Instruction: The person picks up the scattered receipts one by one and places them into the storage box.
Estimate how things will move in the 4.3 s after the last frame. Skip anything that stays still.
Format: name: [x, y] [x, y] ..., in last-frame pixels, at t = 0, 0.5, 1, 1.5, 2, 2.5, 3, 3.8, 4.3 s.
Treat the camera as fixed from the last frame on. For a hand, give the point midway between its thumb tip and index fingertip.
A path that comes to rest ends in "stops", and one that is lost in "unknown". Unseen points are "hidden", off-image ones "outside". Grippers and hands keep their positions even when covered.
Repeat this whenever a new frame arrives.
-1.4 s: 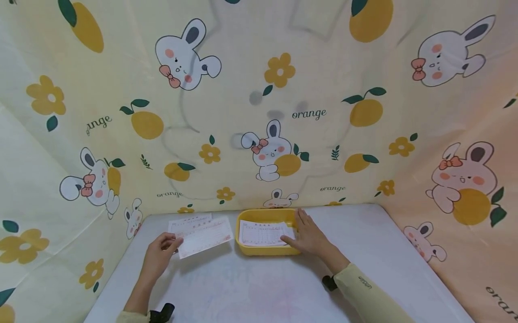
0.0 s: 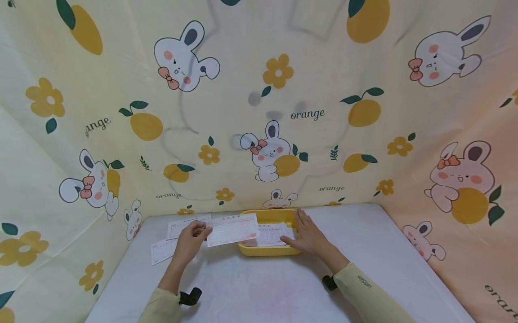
white paper receipt: [232, 230] [242, 230] [251, 228] [258, 228] [261, 231] [262, 233] stops
left hand: [215, 227] [228, 226] [237, 222] [246, 221] [250, 224] [248, 225] [242, 225] [218, 233] [197, 239]

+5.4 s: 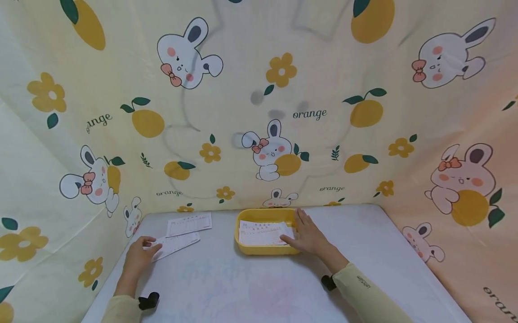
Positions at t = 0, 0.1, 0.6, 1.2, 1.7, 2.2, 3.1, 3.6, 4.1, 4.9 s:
white paper receipt: [176, 245] [177, 245] [175, 244] [174, 244] [174, 244] [177, 244] [177, 247] [180, 244] [185, 238] [195, 229]
left hand: [162, 242] [161, 243] [160, 247] [158, 248] [159, 249] [161, 250] [163, 256] [162, 248] [167, 240] [175, 232]

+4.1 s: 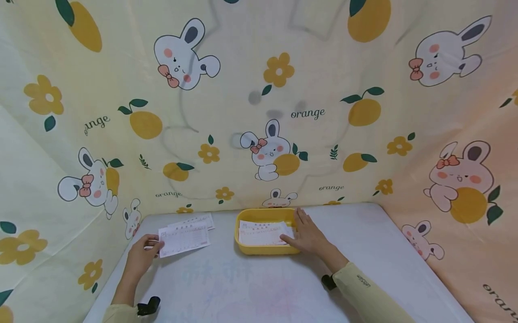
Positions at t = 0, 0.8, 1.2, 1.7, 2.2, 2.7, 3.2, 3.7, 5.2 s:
white paper receipt: [184, 240] [194, 230] [201, 226] [213, 223] [225, 222] [239, 222] [249, 223] [257, 224] [261, 229]
left hand: [166, 242] [175, 234] [182, 228] [194, 223] [207, 222] [222, 221] [233, 220] [242, 220] [246, 223]

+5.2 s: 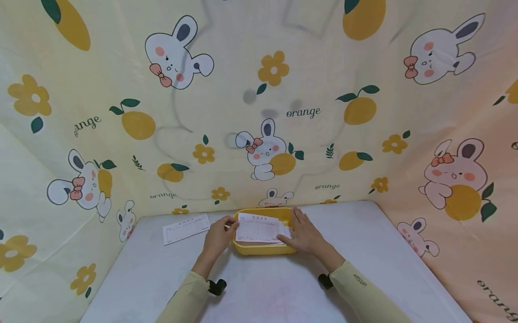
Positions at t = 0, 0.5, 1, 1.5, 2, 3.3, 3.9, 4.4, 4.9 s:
left hand: [243, 223] [243, 225] [236, 226] [223, 229] [207, 233] [176, 234] [169, 234] [171, 236] [173, 238]

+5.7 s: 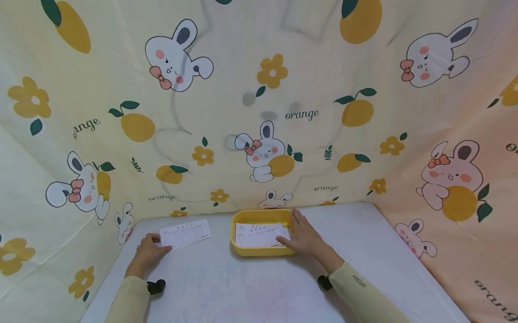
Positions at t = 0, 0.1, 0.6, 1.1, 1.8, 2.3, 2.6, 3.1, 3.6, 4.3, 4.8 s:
white paper receipt: [185, 234] [185, 234] [185, 235] [185, 233] [198, 220] [215, 218] [223, 219] [233, 220] [243, 221] [252, 224] [258, 226]
left hand: [169, 243] [169, 243] [165, 240] [165, 236] [178, 223] [194, 219] [202, 219] [214, 219] [225, 218] [236, 220] [241, 220]

